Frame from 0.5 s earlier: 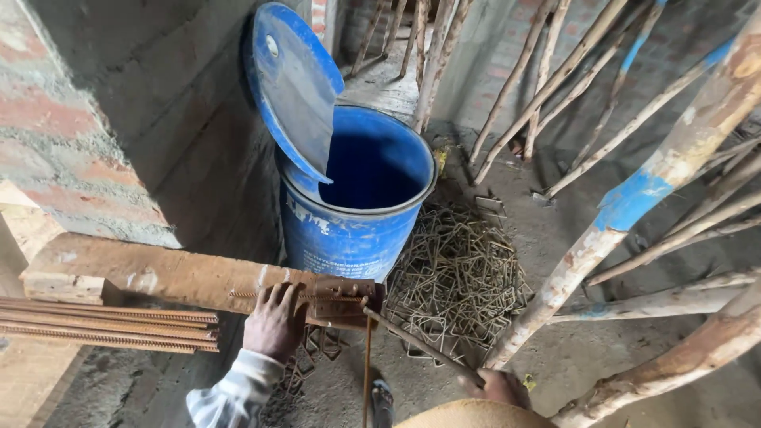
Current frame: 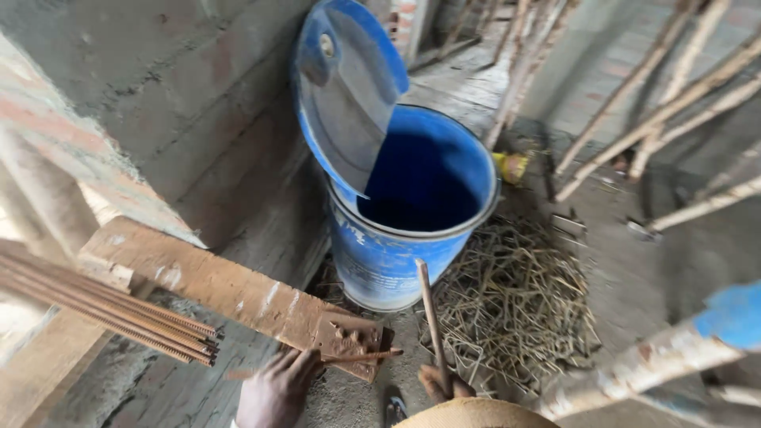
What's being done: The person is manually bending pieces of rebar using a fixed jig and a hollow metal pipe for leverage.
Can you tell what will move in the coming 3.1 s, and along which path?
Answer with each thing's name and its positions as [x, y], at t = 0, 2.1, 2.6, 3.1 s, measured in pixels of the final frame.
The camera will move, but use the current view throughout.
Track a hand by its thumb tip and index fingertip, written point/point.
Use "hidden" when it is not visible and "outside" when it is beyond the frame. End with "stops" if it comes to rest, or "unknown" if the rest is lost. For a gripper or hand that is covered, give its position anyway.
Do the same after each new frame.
hollow metal pipe: [435, 339] [410, 352] [478, 298] [449, 272]
bent rusty rebar piece: [369, 355] hidden hidden [328, 366]
right hand: [425, 406]/[425, 393] [418, 361]/[422, 359] [468, 311]/[484, 299] [443, 289]/[455, 272]

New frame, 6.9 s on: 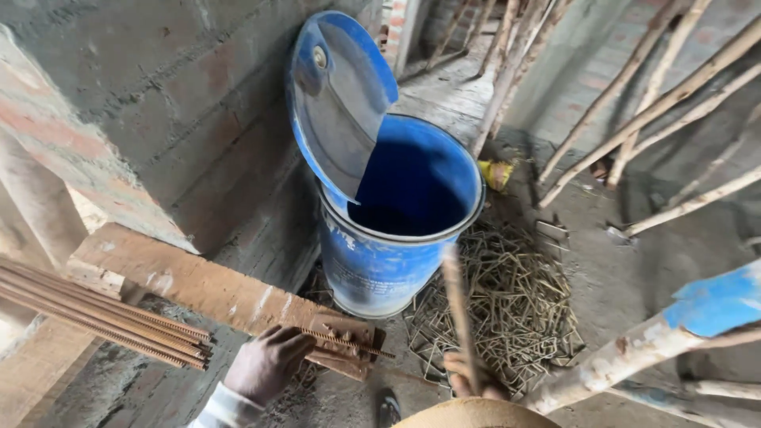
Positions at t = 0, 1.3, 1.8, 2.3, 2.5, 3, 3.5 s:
hollow metal pipe: hidden hidden hidden [408, 336] [465, 323] [423, 268] [434, 292]
bent rusty rebar piece: [312, 334] [275, 338] [280, 331] [272, 336] [271, 333] [271, 339] [267, 341]
left hand: [309, 356]/[315, 340] [265, 357]/[279, 358] [269, 353]/[273, 350] [262, 345]/[271, 330] [262, 343]/[270, 330] [270, 347]/[275, 335] [267, 348]/[273, 336]

